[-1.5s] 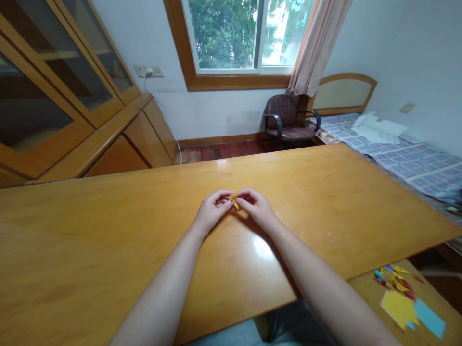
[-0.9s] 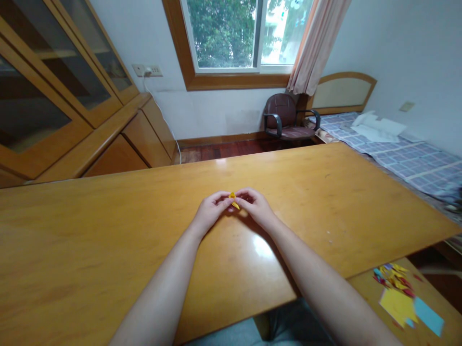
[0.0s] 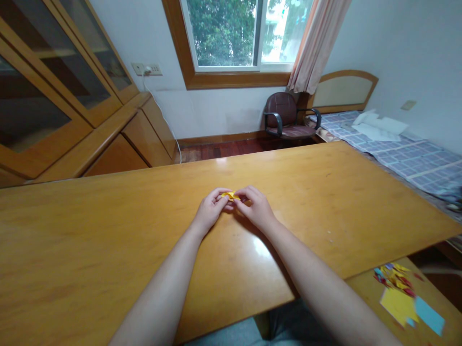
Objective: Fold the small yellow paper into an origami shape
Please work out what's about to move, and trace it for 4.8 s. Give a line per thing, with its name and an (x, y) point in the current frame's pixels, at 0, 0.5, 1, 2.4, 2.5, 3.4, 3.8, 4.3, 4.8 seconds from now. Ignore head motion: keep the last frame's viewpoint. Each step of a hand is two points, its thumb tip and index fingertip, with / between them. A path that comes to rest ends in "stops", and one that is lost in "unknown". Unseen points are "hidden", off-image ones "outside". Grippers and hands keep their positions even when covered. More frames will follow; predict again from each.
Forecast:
right hand: (236, 200)/(234, 199) (234, 202)/(234, 200) (237, 200)/(238, 192) (237, 199)/(240, 190) (237, 199)/(240, 189) (237, 200)/(234, 199) (241, 197)/(241, 195) stops

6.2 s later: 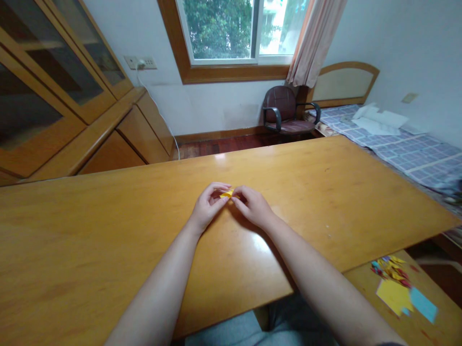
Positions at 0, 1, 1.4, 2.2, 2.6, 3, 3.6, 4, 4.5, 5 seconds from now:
right hand: (233, 200)/(231, 199) (234, 197)/(233, 192) (234, 196)/(233, 192) (234, 196)/(234, 191) (234, 195)/(232, 189) (235, 195)/(231, 192) (233, 194)/(232, 193) (234, 196)/(232, 195) (233, 198)/(230, 192) (237, 193)/(236, 196)

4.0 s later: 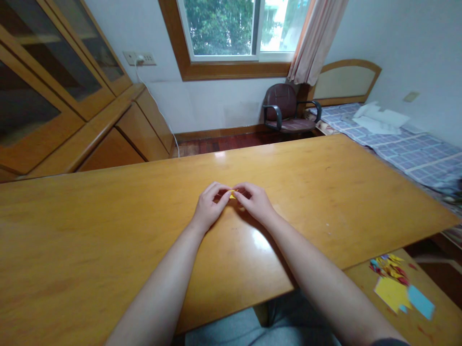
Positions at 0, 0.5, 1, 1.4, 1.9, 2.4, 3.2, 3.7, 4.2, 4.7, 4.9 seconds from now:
small folded yellow paper: (232, 195) (229, 192) (231, 192) (237, 194) (234, 192) (235, 186) (238, 190) (233, 195) (230, 198) (228, 197) (227, 194)
right hand: (235, 194)/(233, 193) (234, 196)/(231, 190) (238, 191)/(237, 194) (241, 188)/(243, 193) (240, 190)/(238, 185) (241, 188)/(241, 184) (241, 189)/(244, 183) (237, 193)/(238, 185) (235, 198)/(233, 192) stops

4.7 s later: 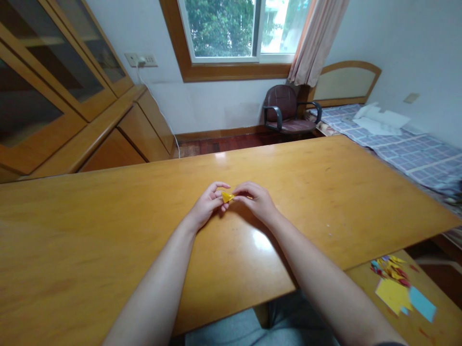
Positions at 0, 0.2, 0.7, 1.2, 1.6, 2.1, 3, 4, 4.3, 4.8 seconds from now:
small folded yellow paper: (227, 197) (227, 194) (231, 187) (231, 186) (231, 187) (231, 191) stops

